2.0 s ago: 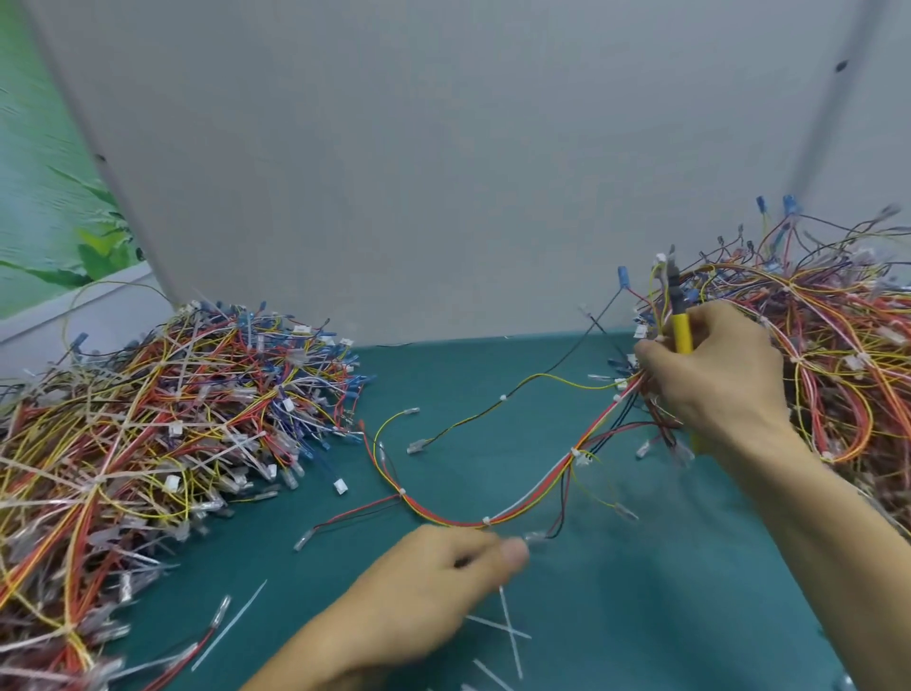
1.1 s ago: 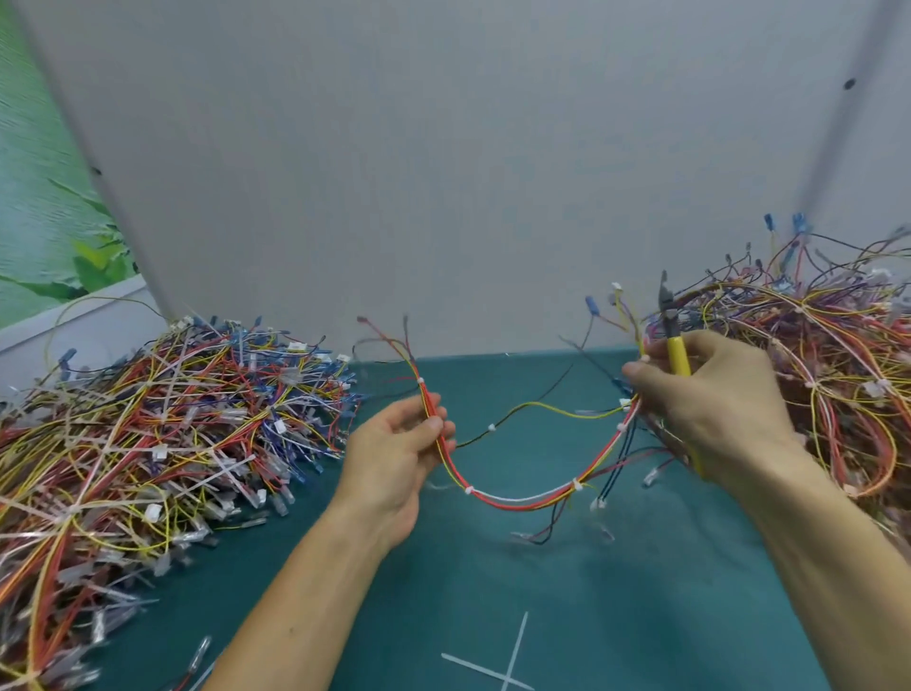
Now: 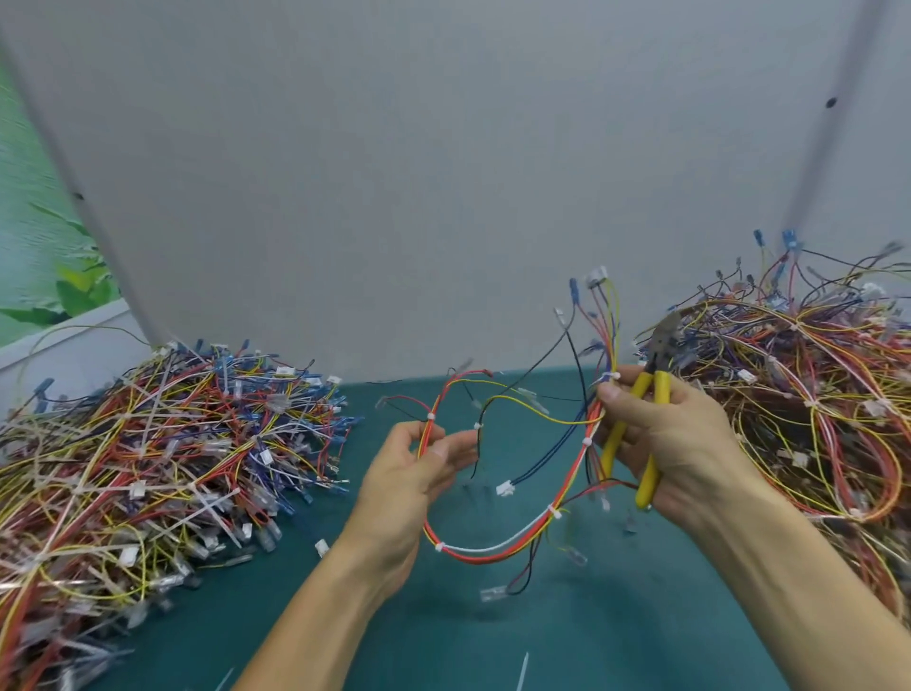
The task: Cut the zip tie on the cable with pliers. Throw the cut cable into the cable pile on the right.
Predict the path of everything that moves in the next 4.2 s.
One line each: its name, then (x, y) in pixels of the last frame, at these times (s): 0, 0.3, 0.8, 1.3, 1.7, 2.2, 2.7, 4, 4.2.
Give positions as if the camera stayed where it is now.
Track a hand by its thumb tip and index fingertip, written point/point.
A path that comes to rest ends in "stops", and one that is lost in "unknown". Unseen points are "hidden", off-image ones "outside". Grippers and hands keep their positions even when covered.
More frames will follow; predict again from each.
yellow-handled cutting pliers: (649, 396) (660, 429) (663, 430) (655, 407) (656, 400) (680, 389) (735, 346) (773, 190) (777, 170)
multicolored cable bundle: (512, 544) (507, 504) (509, 494) (518, 527) (522, 530) (522, 503) (530, 424) outside outside
left hand: (445, 442)/(447, 437) (402, 419)/(412, 419) (380, 424)/(401, 420) (406, 440)/(415, 424) (409, 441)/(419, 429) (398, 441)/(404, 432) (408, 445)/(406, 441) (493, 561)/(490, 514) (494, 568)/(492, 518)
right hand: (592, 389)/(602, 374) (607, 398)/(635, 391) (614, 394)/(645, 390) (606, 399)/(618, 383) (609, 398)/(619, 386) (631, 381)/(646, 368) (685, 320)/(720, 312) unknown

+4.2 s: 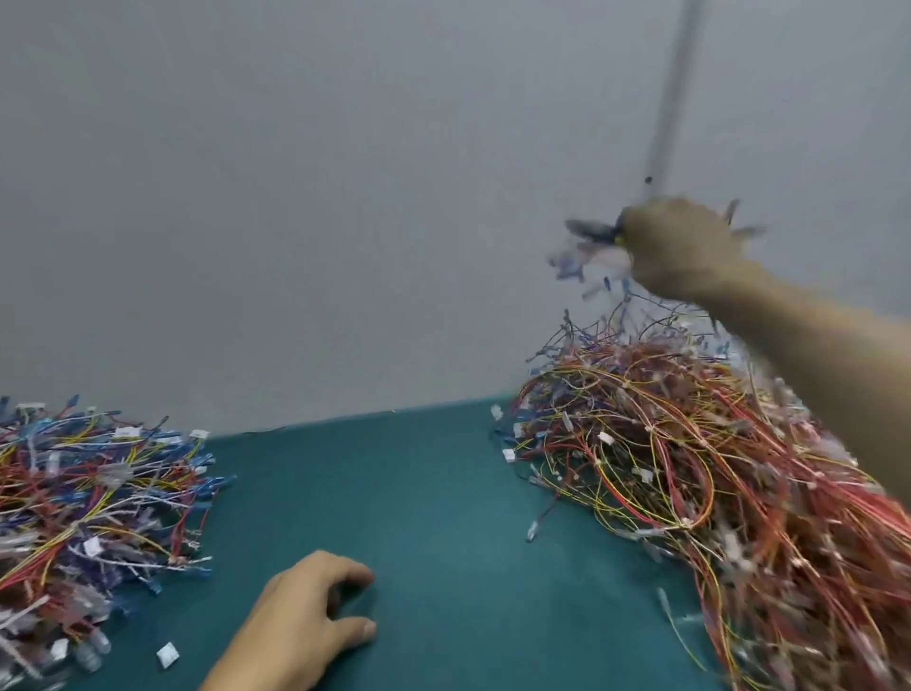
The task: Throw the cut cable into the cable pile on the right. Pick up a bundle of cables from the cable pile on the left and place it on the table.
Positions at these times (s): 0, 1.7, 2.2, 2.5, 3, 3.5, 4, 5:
yellow-handled cutting pliers: (612, 234) (419, 519) (417, 581) (416, 580) (416, 580) (420, 582) (420, 580) (376, 509)
multicolored cable bundle: hidden hidden hidden hidden hidden outside outside (113, 673)
left hand: (383, 632)/(380, 576) (343, 570)/(332, 549) (73, 521)/(79, 490) (75, 523)/(94, 482) outside outside (121, 264)/(94, 272) (334, 507)/(333, 494)
right hand: (640, 249)/(629, 235) (382, 527)/(400, 520) (375, 583)/(389, 542) (375, 580)/(391, 542) (375, 578)/(392, 545) (380, 579)/(395, 545) (383, 572)/(396, 540) (330, 464)/(329, 467)

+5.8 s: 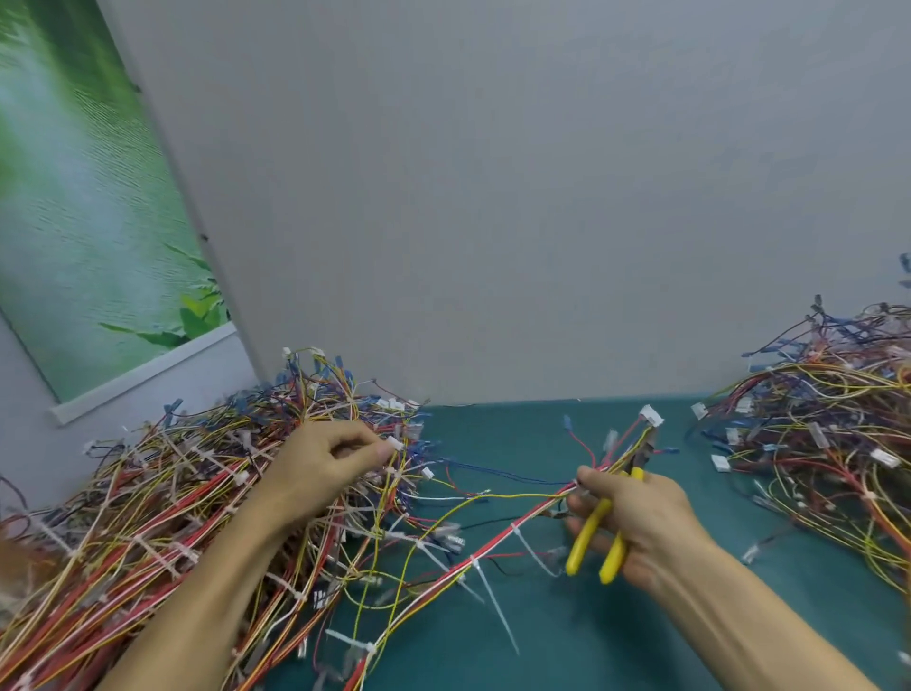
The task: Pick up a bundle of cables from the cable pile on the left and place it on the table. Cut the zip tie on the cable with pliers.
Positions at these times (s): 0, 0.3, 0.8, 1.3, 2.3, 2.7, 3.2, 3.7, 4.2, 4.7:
yellow-handled cutting pliers: (615, 513) (617, 522) (620, 517) (610, 521) (633, 425) (763, 495) (814, 493) (806, 495) (829, 409) (702, 492)
multicolored cable bundle: (463, 567) (463, 571) (464, 568) (460, 577) (503, 555) (615, 561) (638, 556) (631, 563) (654, 596) outside
left hand: (397, 443)/(390, 461) (412, 456)/(402, 450) (390, 451)/(404, 461) (372, 493)/(405, 485) (389, 521)/(361, 514) (408, 539)/(417, 498) (293, 597)/(384, 526) outside/(472, 646) (445, 453)/(482, 405) (454, 484)/(449, 492)
right hand: (571, 477)/(584, 479) (577, 483)/(586, 482) (579, 477)/(592, 476) (568, 482)/(579, 480) (592, 388)/(604, 384) (742, 429)/(755, 431) (799, 431)/(820, 424) (792, 442)/(807, 466) (739, 403)/(757, 401) (689, 510)/(704, 508)

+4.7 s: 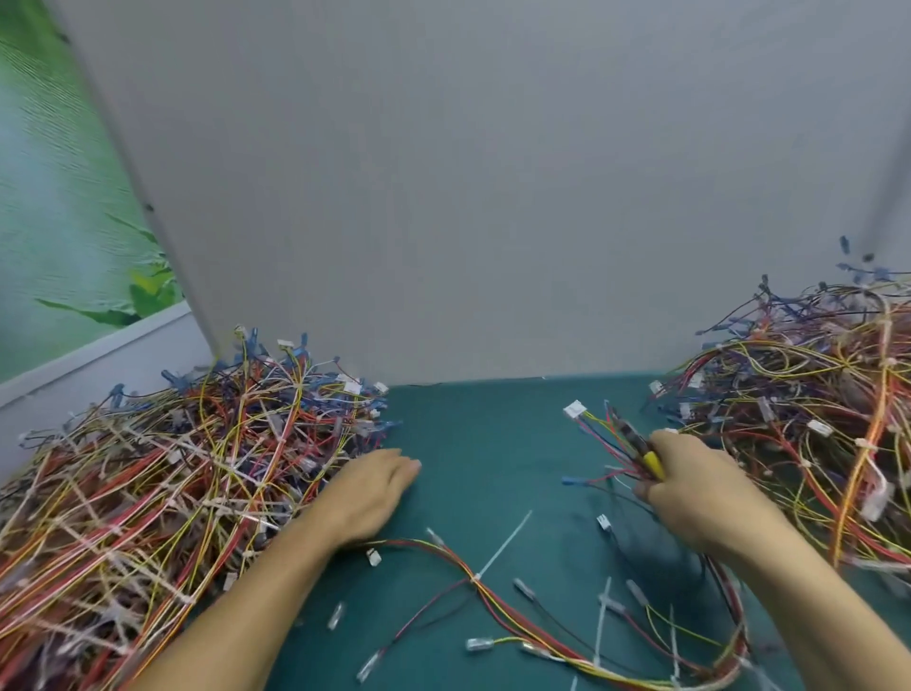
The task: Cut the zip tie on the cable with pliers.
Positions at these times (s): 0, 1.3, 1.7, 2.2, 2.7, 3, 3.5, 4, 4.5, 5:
yellow-handled cutting pliers: (652, 462) (719, 417) (648, 455) (667, 467) (657, 501) (676, 451) (583, 462) (580, 374) (528, 546) (648, 377)
multicolored cable bundle: (641, 677) (614, 655) (579, 685) (562, 685) (558, 614) (558, 604) (555, 607) (547, 592) (529, 603) (551, 536)
left hand: (417, 461)/(413, 470) (421, 461)/(426, 463) (482, 481)/(502, 458) (417, 474)/(380, 504) (426, 484)/(403, 458) (428, 487)/(407, 467) (434, 491)/(415, 468) (435, 495)/(418, 470) (438, 496)/(418, 471) (438, 500)/(418, 480)
right hand: (640, 479)/(654, 477) (673, 443)/(687, 449) (605, 482)/(622, 484) (615, 478)/(641, 491) (633, 526)/(662, 510) (637, 466)/(674, 462) (557, 486)/(569, 477) (550, 390)/(558, 390) (525, 588)/(527, 550) (614, 423)/(623, 393)

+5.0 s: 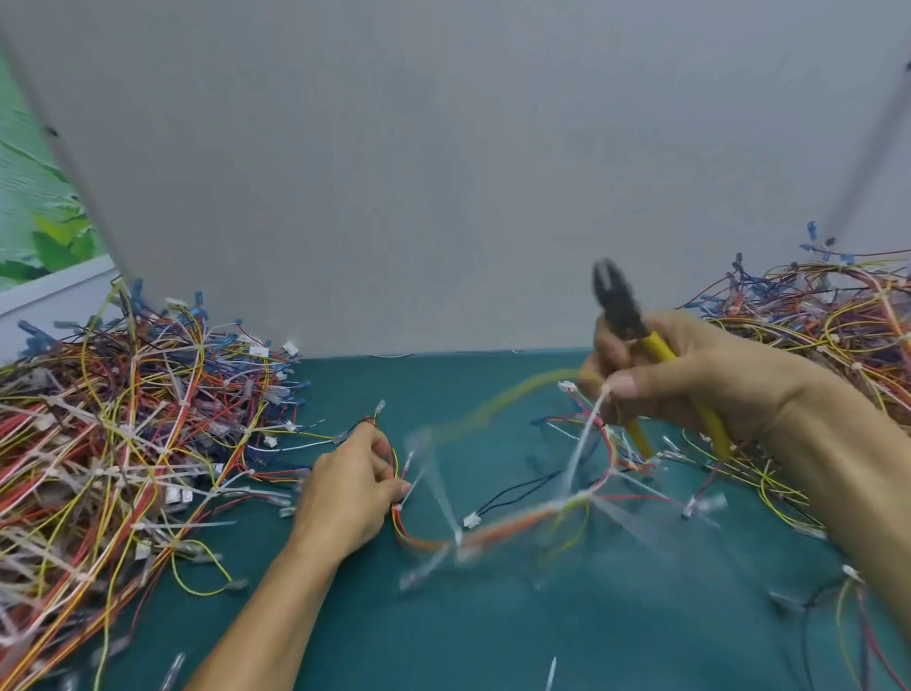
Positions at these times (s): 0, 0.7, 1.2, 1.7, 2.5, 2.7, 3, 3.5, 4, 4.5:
yellow-handled cutting pliers: (652, 350) (575, 388) (729, 369) (661, 491) (721, 485) (708, 501) (707, 521) (697, 510) (683, 540) (673, 505)
multicolored cable bundle: (534, 517) (532, 583) (542, 587) (518, 602) (507, 654) (511, 656) (511, 659) (523, 665) (475, 662) (474, 667)
white zip tie tail: hidden hidden hidden hidden (655, 555) (655, 555) (655, 555) (655, 555) (655, 555) (635, 538)
left hand: (408, 479)/(387, 458) (410, 484)/(386, 463) (409, 488)/(389, 465) (381, 500)/(360, 467) (372, 527)/(376, 487) (374, 517)/(374, 486) (379, 526)/(378, 495) (407, 460)/(404, 449) (634, 545)/(627, 536) (626, 545)/(625, 531)
right hand: (611, 400)/(624, 368) (528, 394)/(550, 388) (668, 367)/(688, 371) (615, 524)/(648, 502) (667, 496)/(681, 506) (662, 532)/(677, 520) (676, 563)/(702, 550) (660, 546)/(683, 527) (675, 570)/(668, 556) (625, 532)/(648, 519)

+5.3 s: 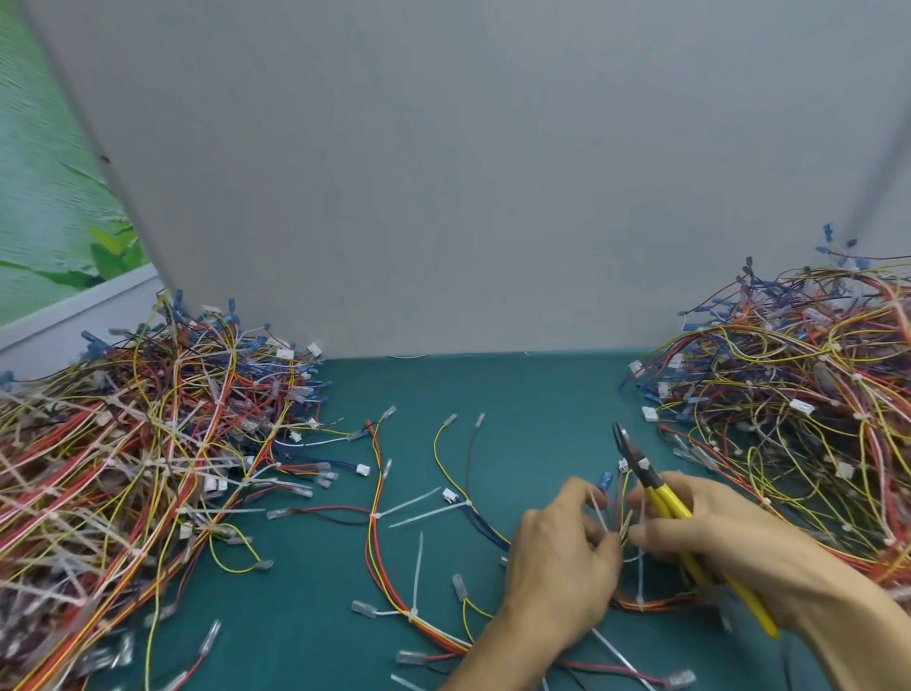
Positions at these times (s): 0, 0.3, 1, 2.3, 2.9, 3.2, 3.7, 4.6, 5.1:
yellow-handled cutting pliers: (669, 506) (684, 495) (648, 522) (677, 572) (671, 573) (671, 574) (717, 552) (740, 613) (732, 615)
multicolored cable bundle: (470, 648) (465, 648) (474, 642) (526, 637) (528, 637) (528, 637) (522, 639) (452, 632) (446, 629)
white zip tie tail: (598, 513) (598, 523) (600, 527) (600, 522) (600, 520) (600, 520) (564, 481) hidden hidden
left hand: (612, 530)/(606, 507) (617, 531)/(610, 525) (612, 543)/(601, 530) (592, 510)/(593, 511) (597, 510)/(596, 513) (597, 510)/(595, 514) (554, 479)/(568, 475) (645, 553)/(638, 561) (640, 552)/(636, 562)
right hand: (630, 550)/(620, 518) (626, 473)/(652, 515) (634, 537)/(657, 540) (682, 555)/(675, 531) (693, 560)/(674, 543) (695, 562)/(677, 545) (694, 567)/(696, 530) (738, 630)/(731, 597) (744, 634)/(747, 616)

